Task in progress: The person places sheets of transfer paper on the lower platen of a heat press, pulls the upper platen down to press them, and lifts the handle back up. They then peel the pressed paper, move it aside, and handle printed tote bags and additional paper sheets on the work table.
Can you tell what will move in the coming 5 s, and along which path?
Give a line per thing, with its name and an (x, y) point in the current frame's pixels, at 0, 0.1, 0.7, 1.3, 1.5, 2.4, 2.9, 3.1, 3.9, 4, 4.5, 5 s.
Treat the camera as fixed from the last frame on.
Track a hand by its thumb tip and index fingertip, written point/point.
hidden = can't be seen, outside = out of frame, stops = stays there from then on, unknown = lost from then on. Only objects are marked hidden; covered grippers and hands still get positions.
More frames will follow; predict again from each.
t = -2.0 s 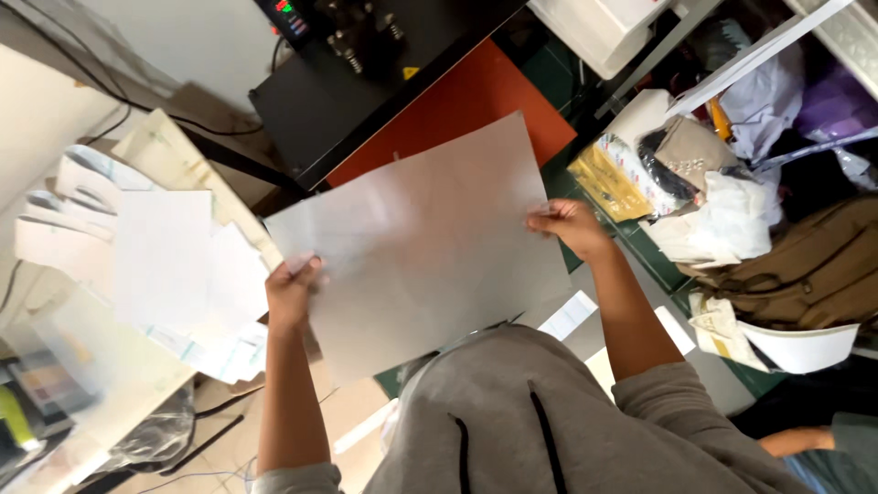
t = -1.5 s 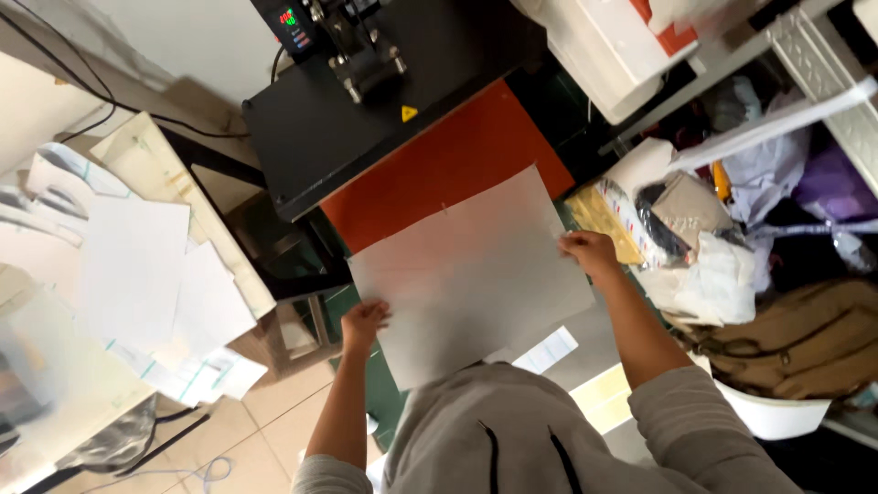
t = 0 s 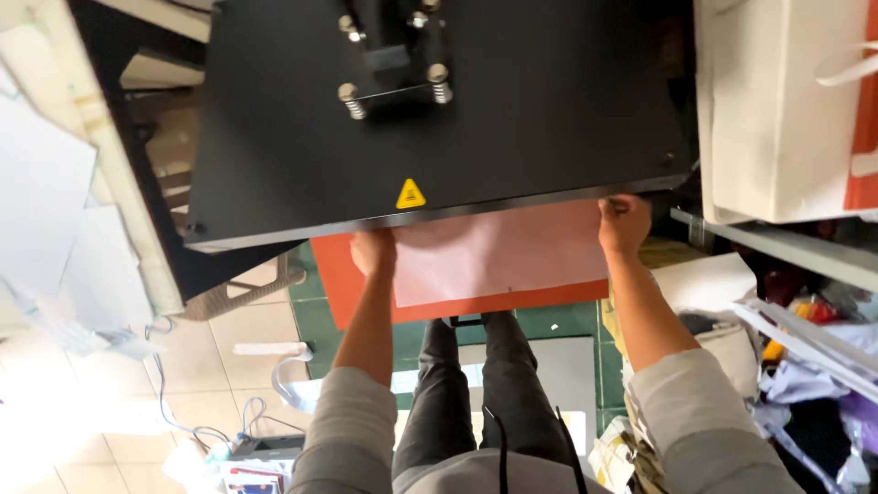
large translucent sheet: (497, 250) (499, 247) (490, 242) (482, 218) stops
small translucent sheet: outside outside outside outside outside outside outside outside outside (42, 262) (167, 337) (361, 388)
left hand: (382, 218)/(373, 216) (404, 223)/(400, 217) (400, 253)/(396, 219) (311, 338)/(319, 328) (255, 379)/(261, 369) (38, 364)/(18, 360) outside outside outside (17, 339)/(12, 327) (80, 396)/(86, 375) (276, 382)/(285, 373)
right hand: (599, 184)/(618, 182) (596, 189)/(602, 178) (567, 207)/(579, 174) (444, 290)/(437, 257) (364, 326)/(350, 294) (120, 338)/(106, 315) (112, 308)/(99, 283) (134, 316)/(123, 287) (52, 329)/(78, 312) (90, 325)/(109, 315) (258, 419)/(266, 389) (440, 470)/(455, 432)

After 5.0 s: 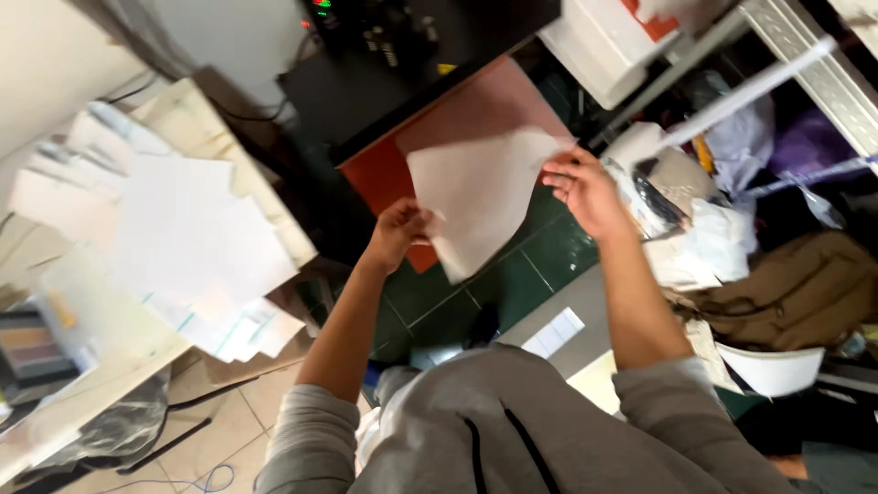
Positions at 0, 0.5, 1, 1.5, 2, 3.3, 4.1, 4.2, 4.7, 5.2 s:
small translucent sheet: (477, 192) (466, 248) (530, 173) (555, 110) (515, 124) (471, 194) (444, 204) (447, 199) (449, 221) (423, 213)
left hand: (424, 210)/(425, 210) (403, 228)/(400, 225) (473, 165)/(465, 159) (561, 172)/(570, 155) (490, 143)/(476, 136) (464, 227)/(462, 232) (419, 244)/(377, 237) (418, 240)/(381, 231) (416, 250)/(416, 251) (382, 219)/(376, 220)
right hand: (553, 171)/(547, 164) (527, 244)/(521, 236) (585, 165)/(581, 161) (572, 148)/(564, 124) (553, 100)/(533, 97) (508, 152)/(500, 154) (493, 183)/(487, 180) (497, 182)/(492, 179) (487, 199)/(486, 196) (442, 187)/(434, 167)

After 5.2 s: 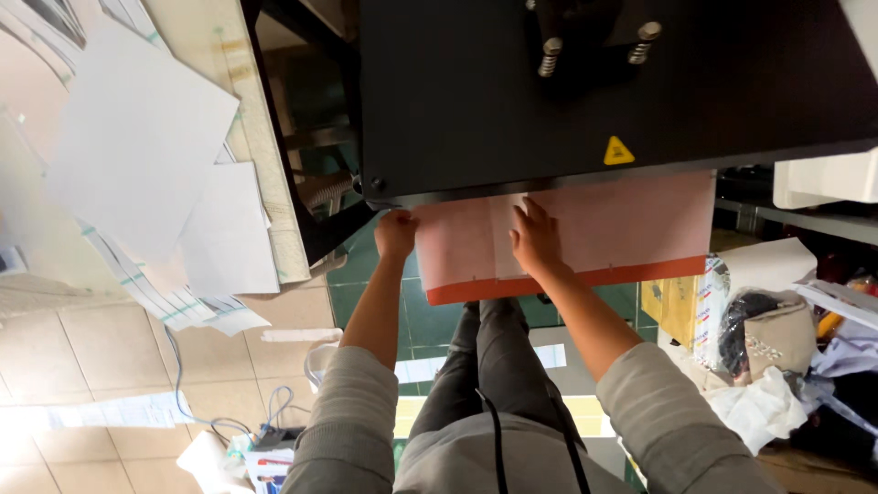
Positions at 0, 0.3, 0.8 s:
left hand: (418, 214)/(412, 207) (414, 217)/(408, 209) (433, 222)/(436, 202)
right hand: (508, 224)/(514, 193) (506, 242)/(509, 203) (510, 246)/(523, 188)

